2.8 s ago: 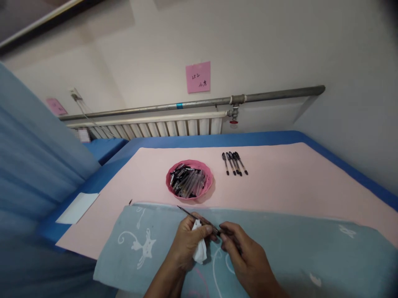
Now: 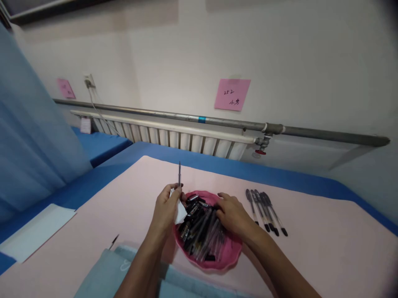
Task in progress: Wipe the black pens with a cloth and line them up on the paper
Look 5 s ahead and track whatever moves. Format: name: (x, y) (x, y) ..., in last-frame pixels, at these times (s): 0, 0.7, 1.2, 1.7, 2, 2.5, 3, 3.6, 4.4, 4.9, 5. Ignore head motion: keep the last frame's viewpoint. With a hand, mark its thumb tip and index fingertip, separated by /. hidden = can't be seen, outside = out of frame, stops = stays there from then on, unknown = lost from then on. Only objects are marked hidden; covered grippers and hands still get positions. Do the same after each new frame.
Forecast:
white cloth: (180, 212) (195, 238) (196, 240) (197, 239) (203, 241) (204, 240) (180, 217) (172, 211) (172, 212) (177, 214) (177, 214)
black pen with clear barrel: (180, 182) (212, 203) (214, 206) (212, 204) (212, 206) (211, 206) (183, 186) (170, 183) (171, 183) (175, 184) (176, 185)
black pen grip: hidden (230, 185) (224, 187) (220, 187) (219, 189) (215, 191) (185, 174) (169, 170) (171, 171) (175, 172) (176, 173)
left hand: (184, 186)/(183, 186) (210, 212)/(211, 215) (212, 213)/(214, 217) (210, 211)/(212, 215) (214, 213)/(215, 216) (212, 211)/(214, 213) (186, 189)/(185, 192) (173, 184)/(172, 186) (174, 184)/(174, 186) (178, 186)/(178, 189) (178, 186)/(179, 189)
right hand: (220, 210)/(213, 207) (233, 182)/(233, 178) (229, 183)/(228, 180) (221, 188)/(223, 182) (219, 191)/(219, 185) (214, 194)/(214, 187) (223, 194)/(220, 194) (196, 214)/(185, 208) (201, 218)/(204, 226) (195, 219)/(190, 221) (195, 219)/(191, 220)

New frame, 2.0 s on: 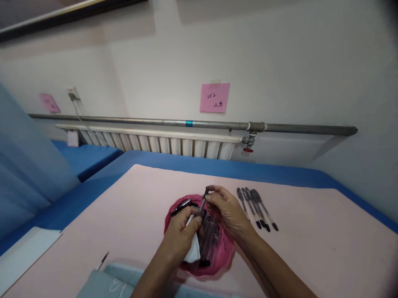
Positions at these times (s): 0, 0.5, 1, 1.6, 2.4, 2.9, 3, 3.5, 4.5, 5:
white cloth: (193, 248) (194, 246) (169, 225) (161, 220) (162, 220) (166, 222) (167, 222) (169, 228) (178, 245) (179, 244)
black pen with clear barrel: (201, 209) (200, 210) (171, 193) (158, 191) (159, 191) (164, 192) (164, 193) (172, 195) (193, 211) (194, 209)
black pen grip: (206, 192) (203, 194) (173, 180) (157, 178) (159, 179) (163, 180) (163, 180) (174, 183) (201, 200) (201, 199)
left hand: (203, 217)/(204, 220) (201, 215)/(203, 217) (174, 195)/(174, 198) (161, 191)/(161, 193) (162, 192)/(163, 194) (166, 193)/(167, 196) (166, 194)/(168, 196) (174, 198)/(175, 204) (192, 213)/(193, 220) (195, 210)/(192, 219)
right hand: (206, 194)/(207, 188) (202, 197)/(203, 191) (211, 197)/(208, 197) (187, 220)/(176, 215) (192, 224)/(195, 232) (187, 225)/(183, 227) (187, 225)/(183, 226) (187, 209)/(183, 211) (207, 189)/(207, 190) (206, 190)/(205, 190)

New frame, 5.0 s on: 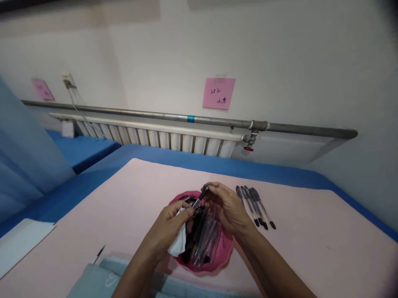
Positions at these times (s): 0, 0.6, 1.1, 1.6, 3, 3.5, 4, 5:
white cloth: (178, 240) (185, 237) (184, 238) (184, 239) (185, 239) (186, 235) (177, 232) (168, 234)
black pen with clear barrel: (195, 205) (196, 204) (196, 204) (197, 203) (197, 204) (196, 204) (188, 197) (191, 204)
black pen grip: (202, 195) (203, 195) (202, 194) (203, 192) (203, 194) (202, 195) (192, 186) (198, 196)
left hand: (196, 206)/(193, 216) (196, 209)/(195, 215) (199, 206)/(194, 215) (199, 205)/(194, 214) (198, 207)/(194, 215) (195, 210)/(195, 216) (188, 202)/(186, 210) (189, 209)/(188, 207)
right hand: (208, 186)/(206, 187) (208, 185)/(208, 189) (208, 185)/(207, 187) (208, 184)/(203, 183) (207, 186)/(204, 185) (206, 188)/(207, 188) (208, 185)/(205, 183) (218, 187)/(217, 185)

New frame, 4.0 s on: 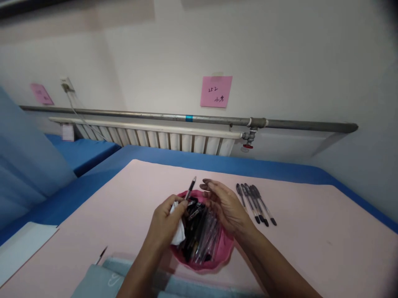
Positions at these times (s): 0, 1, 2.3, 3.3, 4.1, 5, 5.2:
white cloth: (178, 231) (168, 234) (174, 232) hidden hidden hidden hidden
black pen with clear barrel: (187, 196) (190, 203) (235, 203) hidden (242, 203) stops
black pen grip: (192, 185) (198, 195) hidden hidden hidden hidden hidden
small black pen end plug: hidden hidden (237, 220) hidden (246, 218) stops
black pen cap: hidden (214, 187) (234, 185) hidden (235, 188) stops
left hand: (188, 201)/(186, 209) (188, 208)/(188, 206) (189, 202)/(185, 208) (190, 219)/(190, 222) (186, 221)/(186, 219) (186, 229)/(187, 227) (187, 227)/(187, 227)
right hand: (207, 184)/(204, 182) (217, 185)/(217, 184) (233, 191)/(231, 180) (224, 190)/(218, 190) (213, 225)/(205, 230) (211, 224)/(207, 228) (209, 223)/(206, 229)

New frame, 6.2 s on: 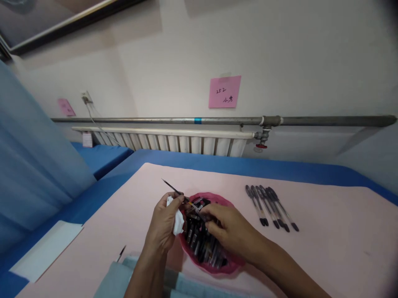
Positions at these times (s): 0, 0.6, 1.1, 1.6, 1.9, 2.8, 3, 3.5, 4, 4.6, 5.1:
white cloth: (177, 220) (177, 221) (178, 222) (187, 236) (196, 242) (173, 219) (174, 219) (185, 226) (191, 238) (194, 243) (195, 242)
clear pen barrel: (202, 214) (201, 213) (200, 213) (203, 212) (207, 210) (174, 194) (174, 195) (187, 199) (200, 209) (208, 210) (206, 211)
black pen refill: (178, 194) (177, 193) (180, 195) (203, 210) (207, 208) (173, 192) (174, 194) (187, 198) (200, 207) (208, 208) (206, 210)
left hand: (187, 194)/(180, 196) (185, 194)/(179, 197) (186, 196)/(181, 198) (202, 214)/(198, 211) (209, 219)/(209, 218) (178, 191)/(176, 192) (178, 191)/(175, 191) (192, 196)/(190, 200) (205, 211)/(203, 214) (210, 217)/(210, 220) (209, 215)/(209, 217)
right hand: (212, 222)/(200, 220) (212, 222)/(200, 221) (213, 223)/(202, 223) (209, 214)/(200, 207) (207, 210)/(205, 204) (227, 191)/(225, 192) (225, 195)/(221, 198) (210, 206)/(210, 208) (211, 192)/(208, 192) (215, 189)/(216, 189) (210, 193)/(212, 194)

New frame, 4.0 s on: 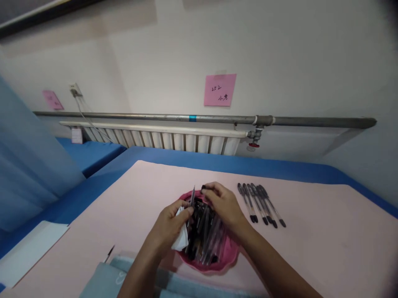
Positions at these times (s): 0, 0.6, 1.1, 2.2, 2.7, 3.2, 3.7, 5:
white cloth: (181, 236) (184, 241) (184, 240) (176, 223) (164, 218) (166, 219) (165, 218) (162, 216)
clear pen barrel: (191, 206) (198, 207) (197, 209) (180, 198) (168, 196) (170, 199) (170, 200) (165, 197)
black pen refill: (191, 204) (198, 205) (197, 207) (180, 196) (168, 194) (169, 197) (168, 198) (164, 195)
black pen grip: (204, 189) (205, 187) (202, 191) (180, 186) (166, 184) (165, 185) (162, 185) (156, 184)
left hand: (196, 209)/(194, 212) (200, 215)/(201, 217) (200, 213)/(200, 215) (185, 196)/(183, 199) (172, 192)/(168, 196) (174, 192)/(169, 197) (171, 192)/(167, 198) (166, 189)/(163, 195)
right hand: (202, 189)/(200, 190) (206, 186)/(207, 186) (202, 190)/(203, 192) (200, 194)/(199, 193) (201, 209)/(195, 211) (192, 219)/(189, 222) (196, 221)/(192, 222) (209, 210)/(203, 213)

